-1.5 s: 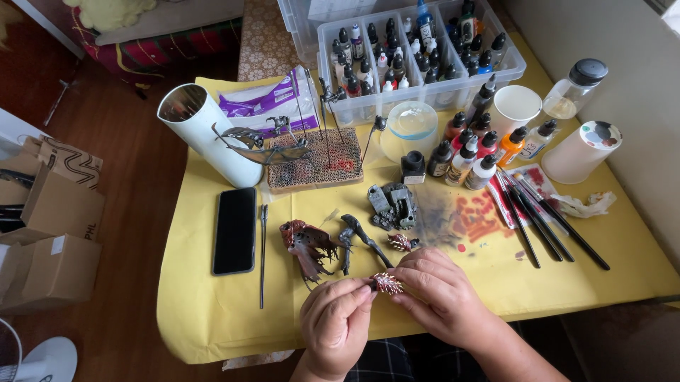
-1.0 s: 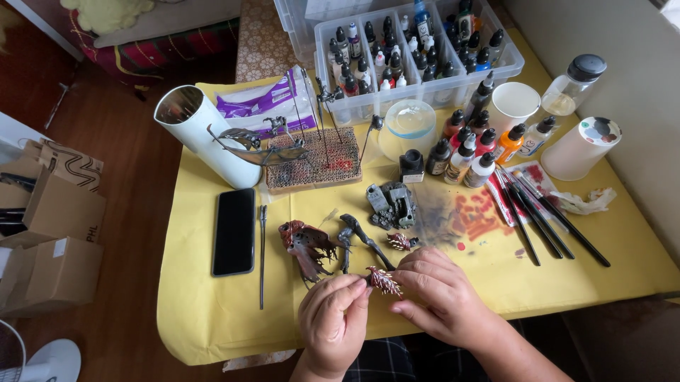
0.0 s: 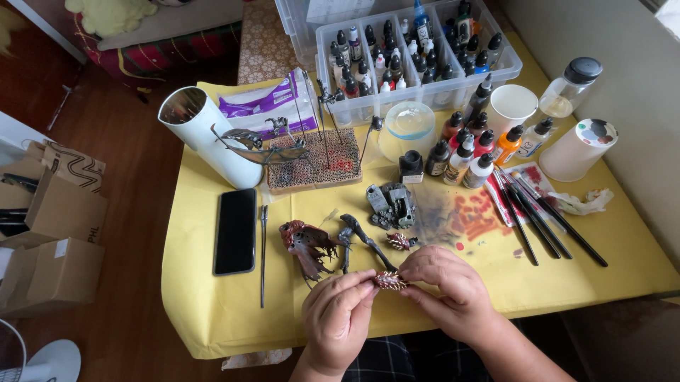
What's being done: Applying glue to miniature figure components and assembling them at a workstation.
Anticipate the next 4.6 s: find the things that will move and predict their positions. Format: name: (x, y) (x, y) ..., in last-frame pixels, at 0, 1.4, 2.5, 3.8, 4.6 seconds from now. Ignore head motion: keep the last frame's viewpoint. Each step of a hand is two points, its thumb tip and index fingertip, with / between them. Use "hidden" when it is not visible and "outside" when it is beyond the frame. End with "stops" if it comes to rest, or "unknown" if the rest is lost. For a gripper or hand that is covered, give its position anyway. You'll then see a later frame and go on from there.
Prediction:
red spiky miniature part: (389, 280) (386, 284) (444, 227) stops
silver-white glue tube: hidden hidden (153, 332) (254, 310) (392, 305)
small white glue cap: hidden hidden (218, 340) (270, 298) (415, 298)
left hand: (376, 288)/(370, 286) (378, 295)/(367, 278) (364, 332)/(363, 311) (264, 317)/(250, 290) (385, 300)/(387, 276)
right hand: (398, 292)/(404, 278) (396, 291)/(393, 274) (461, 236)/(458, 226) (463, 235)/(462, 234) (415, 305)/(409, 293)

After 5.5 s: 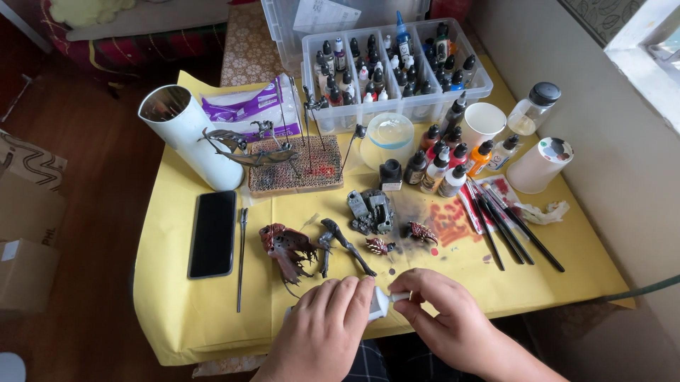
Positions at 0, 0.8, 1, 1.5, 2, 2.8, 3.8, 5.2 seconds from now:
silver-white glue tube: (376, 305) (358, 325) (390, 362) (400, 346) (419, 317) (500, 248) (501, 257) (533, 321)
small white glue cap: (401, 297) (453, 243) (457, 240) (467, 232) stops
dark grey miniature legs: (337, 236) (337, 236) (337, 236) (337, 236) (337, 236) (341, 241) (379, 255) (403, 277)
left hand: (362, 300)/(369, 278) (366, 344)/(358, 299) outside/(401, 334) (387, 370)/(377, 324) (406, 333)/(389, 300) (333, 237)/(312, 241) (366, 256)/(365, 241) (402, 281)/(389, 271)
right hand: (396, 306)/(394, 291) (453, 245)/(452, 234) (463, 232)/(462, 229) (461, 356)/(426, 306) (443, 326)/(424, 297) (485, 254)/(485, 229) (490, 258)/(480, 235) (479, 306)/(493, 293)

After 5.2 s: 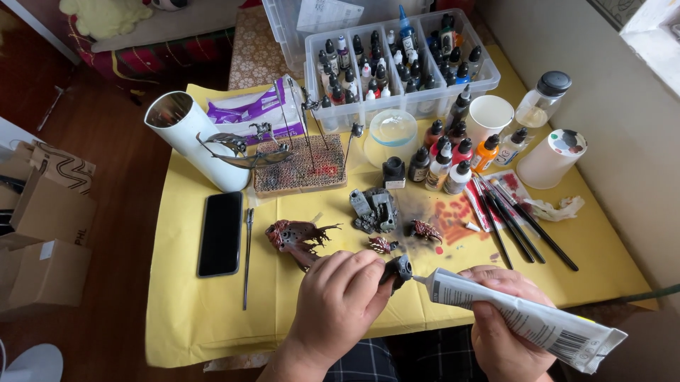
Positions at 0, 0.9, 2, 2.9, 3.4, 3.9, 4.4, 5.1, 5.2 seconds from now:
left hand: (395, 274)/(383, 264) (395, 275)/(382, 265) (386, 272)/(383, 271) (385, 269)/(385, 276) (387, 272)/(386, 277) (386, 274)/(385, 278) (385, 281)/(377, 270) (377, 276)/(372, 274) (377, 275)/(372, 273)
right hand: (476, 300)/(490, 287) (473, 299)/(485, 288) (477, 296)/(488, 285) (481, 288)/(488, 280) (481, 290)/(490, 283) (481, 287)/(486, 284) (475, 293)/(485, 283) (466, 296)/(477, 284) (464, 295)/(472, 284)

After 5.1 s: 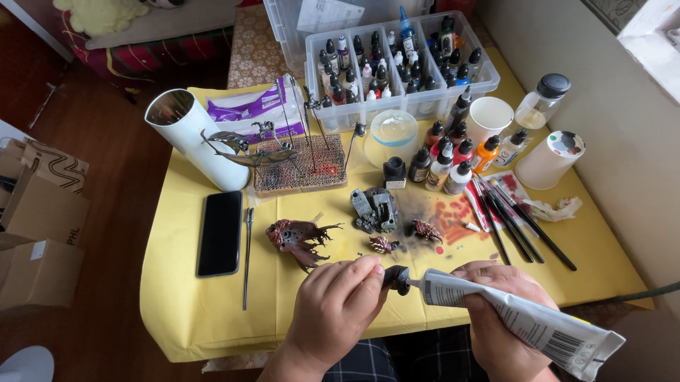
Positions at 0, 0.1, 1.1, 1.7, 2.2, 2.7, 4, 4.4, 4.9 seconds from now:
left hand: (380, 275)/(375, 273) (380, 275)/(375, 272) (382, 285)/(374, 271) (380, 285)/(372, 274) (381, 282)/(372, 271) (383, 282)/(374, 268) (387, 289)/(389, 274) stops
right hand: (469, 295)/(481, 283) (467, 294)/(475, 283) (474, 291)/(483, 279) (467, 290)/(479, 279) (466, 293)/(476, 284) (460, 295)/(457, 292) (465, 298)/(487, 294) stops

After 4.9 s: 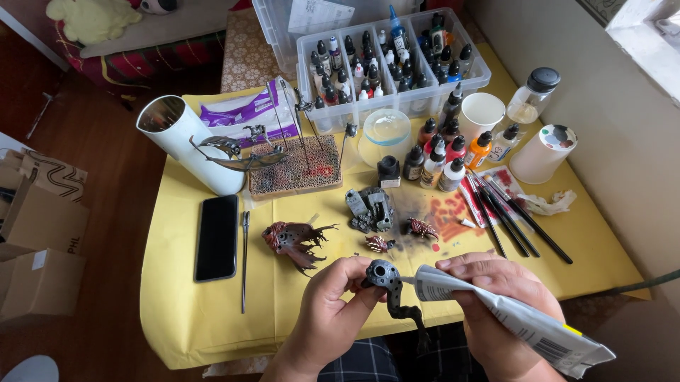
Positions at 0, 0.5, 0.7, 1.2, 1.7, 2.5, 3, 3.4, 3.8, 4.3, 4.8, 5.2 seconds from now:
silver-white glue tube: (510, 317) (505, 321) (506, 321) (506, 307) (531, 306) (510, 273) (517, 317) (510, 322) stops
left hand: (382, 286)/(383, 272) (382, 287)/(385, 275) (382, 287)/(383, 276) (384, 288)/(386, 280) (377, 283)/(374, 283) (380, 285)/(375, 283) (384, 289)/(379, 287) (386, 289)/(379, 287) (383, 288)/(377, 285) stops
right hand: (456, 289)/(478, 289) (450, 295)/(472, 293) (453, 296)/(473, 294) (456, 283)/(466, 288) (488, 291)/(509, 280) (485, 278)/(491, 253) (459, 301)/(481, 289) (450, 306)/(475, 297) (448, 307)/(472, 299) (448, 309)/(471, 304) (448, 313)/(472, 310) (451, 312)/(466, 305)

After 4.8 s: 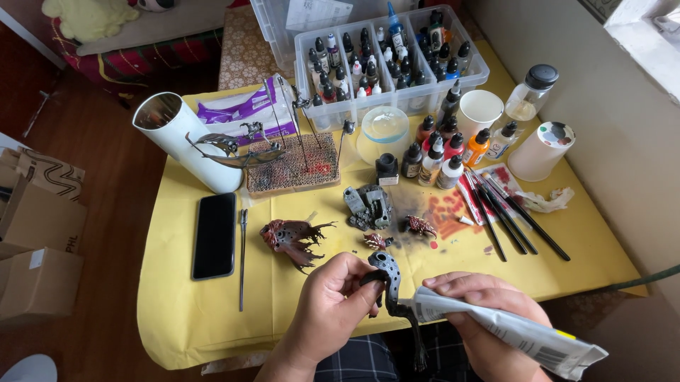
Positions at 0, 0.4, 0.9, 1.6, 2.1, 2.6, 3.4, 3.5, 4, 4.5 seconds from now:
silver-white glue tube: (506, 327) (507, 323) (513, 318) (508, 320) (512, 317) (504, 324) (508, 321) (511, 316) (509, 318) (503, 254)
dark grey miniature legs: (391, 281) (390, 281) (392, 283) (393, 285) (394, 284) (392, 284) (394, 287) (395, 288) (397, 289) (383, 297)
right hand: (446, 310)/(470, 307) (449, 310)/(464, 302) (455, 307)/(476, 294) (449, 300)/(474, 295) (455, 293)/(478, 294) (446, 307)/(470, 301) (447, 304)/(468, 298) (451, 299)/(467, 292) (450, 298)/(468, 292) (501, 255)/(486, 243)

